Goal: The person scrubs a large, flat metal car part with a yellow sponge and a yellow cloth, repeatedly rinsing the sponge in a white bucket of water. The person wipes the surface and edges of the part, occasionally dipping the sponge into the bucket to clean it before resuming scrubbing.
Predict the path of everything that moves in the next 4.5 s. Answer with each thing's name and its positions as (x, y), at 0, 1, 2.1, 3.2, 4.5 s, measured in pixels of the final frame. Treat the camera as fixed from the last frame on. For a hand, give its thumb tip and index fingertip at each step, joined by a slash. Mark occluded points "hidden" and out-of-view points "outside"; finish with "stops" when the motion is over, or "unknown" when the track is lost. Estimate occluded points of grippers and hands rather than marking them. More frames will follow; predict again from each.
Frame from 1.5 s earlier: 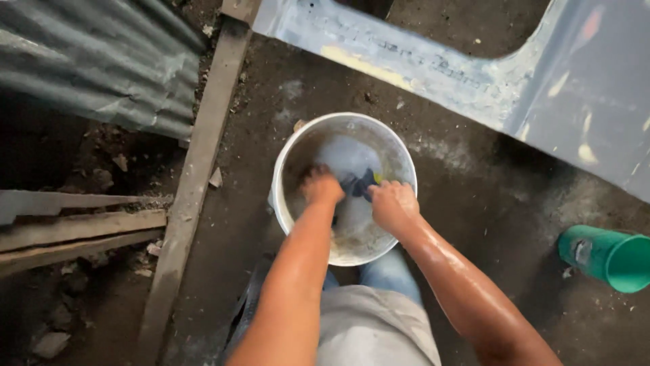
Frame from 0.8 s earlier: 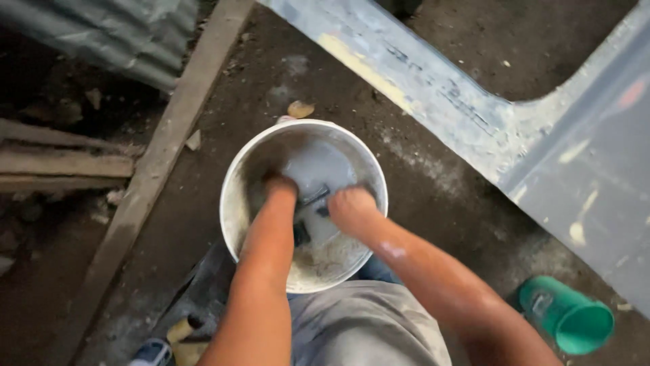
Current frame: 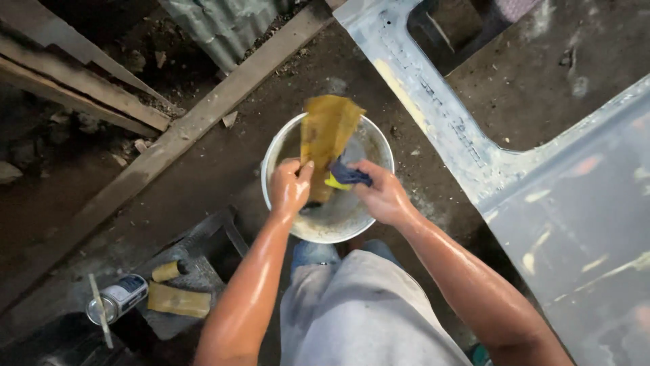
yellow sandpaper sheet: (325, 142) (332, 137) (545, 187) (573, 130) (596, 157)
yellow and navy cloth: (346, 176) (327, 166) (600, 243) (586, 296) outside
left hand: (314, 165)/(307, 168) (329, 173)/(334, 163) (532, 189)/(534, 187) (559, 128)/(561, 128) (588, 152)/(588, 140)
right hand: (356, 187)/(348, 171) (331, 179)/(352, 157) (594, 251)/(642, 249) (570, 292)/(586, 285) outside

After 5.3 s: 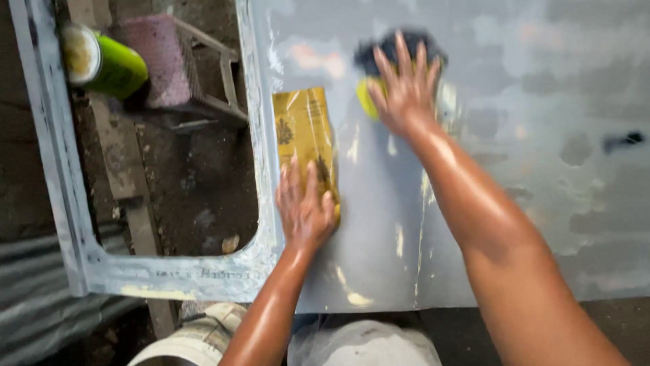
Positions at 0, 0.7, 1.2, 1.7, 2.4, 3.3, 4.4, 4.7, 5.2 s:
yellow sandpaper sheet: (307, 153) (310, 167) (307, 171) (304, 168) (360, 199) (349, 190) (365, 190) (343, 218) (328, 237)
yellow and navy cloth: (394, 69) (385, 87) (376, 181) (355, 125) (552, 249) (513, 108) (426, 229) (390, 259) (316, 322)
left hand: (326, 193)/(306, 166) (339, 195)/(319, 166) (333, 193)/(303, 167) (323, 190)/(300, 167) (381, 232)/(361, 201) (361, 232)/(355, 222) (366, 223)/(364, 203) (349, 282)/(341, 258) (294, 283)/(310, 264)
right hand: (369, 95)/(377, 60) (363, 117)/(371, 73) (376, 197)/(368, 178) (345, 156)/(346, 122) (514, 248)/(543, 233) (496, 129)/(496, 110) (413, 245)/(420, 226) (354, 309)/(349, 293) outside/(304, 341)

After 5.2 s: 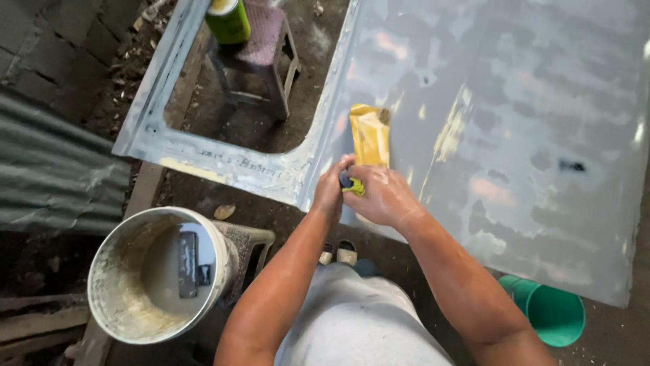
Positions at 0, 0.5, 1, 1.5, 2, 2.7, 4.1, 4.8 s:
yellow and navy cloth: (351, 183) (375, 170) (367, 158) (351, 109) (295, 72) (272, 57) (315, 93) (429, 161)
left hand: (340, 159)/(352, 158) (359, 156)/(380, 167) (364, 141)/(377, 155) (349, 89)/(352, 97) (308, 72)/(301, 68) (286, 44)/(284, 34) (311, 70)/(310, 69) (394, 164)/(381, 151)
right hand: (348, 193)/(350, 173) (361, 155)/(368, 158) (369, 134)/(372, 130) (353, 107)/(364, 88) (290, 103)/(287, 94) (265, 93)/(271, 71) (308, 110)/(323, 93) (438, 160)/(474, 140)

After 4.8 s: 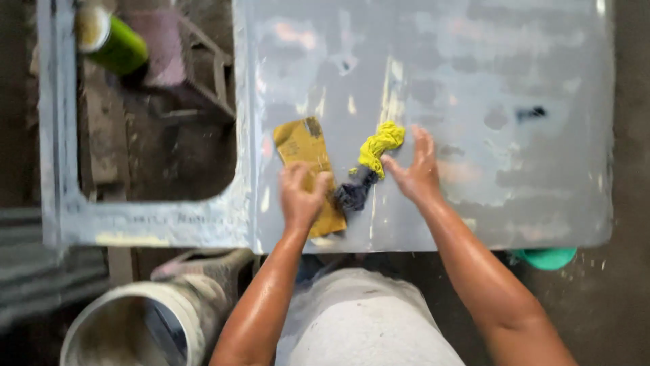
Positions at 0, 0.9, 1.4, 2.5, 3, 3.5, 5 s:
yellow sandpaper sheet: (309, 173) (305, 174) (214, 220) hidden (229, 327) (125, 345) (184, 295)
yellow and navy cloth: (370, 165) (336, 120) (282, 95) (164, 308) (148, 324) (127, 343) hidden
left hand: (332, 181)/(315, 169) (313, 211)/(296, 199) (237, 255)/(223, 246) (159, 340)/(158, 331) (201, 302)/(206, 303) (146, 351)/(150, 341) (197, 308)/(199, 307)
right hand: (378, 162)/(412, 127) (331, 145)/(330, 120) (294, 119)/(275, 89) (163, 302)/(159, 293) (224, 286)/(226, 276) (142, 342)/(136, 334) (224, 294)/(228, 289)

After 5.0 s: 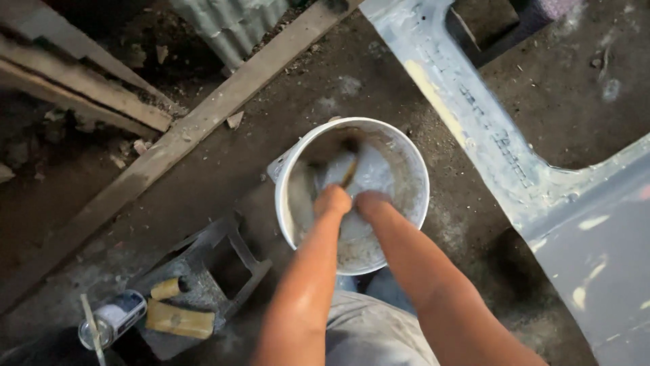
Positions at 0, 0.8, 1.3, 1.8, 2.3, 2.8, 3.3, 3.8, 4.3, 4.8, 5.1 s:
yellow sandpaper sheet: (349, 173) (458, 170) outside outside outside outside outside outside outside outside outside
yellow and navy cloth: hidden (550, 250) outside outside outside (641, 318) outside outside outside outside outside
left hand: (344, 193)/(337, 191) (464, 205)/(458, 204) outside outside outside outside outside outside outside outside outside
right hand: (359, 204)/(360, 202) (548, 265)/(549, 258) outside outside outside (612, 333)/(639, 315) outside outside outside outside outside

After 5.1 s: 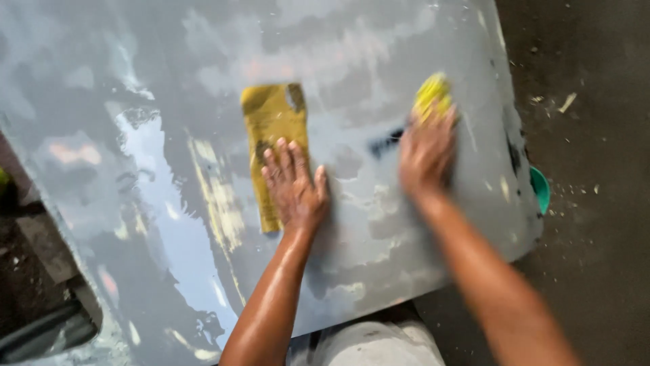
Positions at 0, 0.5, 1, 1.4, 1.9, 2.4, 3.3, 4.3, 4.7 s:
yellow sandpaper sheet: (277, 153) (294, 145) (297, 147) (297, 151) (293, 158) (292, 159) (294, 152) (332, 149) (332, 147)
yellow and navy cloth: (431, 104) (489, 107) (349, 245) (422, 228) (371, 270) (363, 280) (535, 186) (498, 40) (374, 39)
left hand: (320, 170)/(289, 145) (326, 177)/(312, 147) (326, 183)/(313, 152) (306, 223)/(300, 195) (304, 225)/(299, 198) (304, 226)/(298, 199) (346, 172)/(303, 144) (368, 170)/(334, 144) (368, 171)/(334, 144)
right hand: (390, 151)/(391, 123) (469, 131)/(495, 112) (346, 274)/(340, 253) (408, 253)/(408, 235) (357, 296)/(357, 277) (358, 308)/(353, 291) (507, 189)/(524, 175) (475, 61)/(491, 35) (366, 90)/(358, 62)

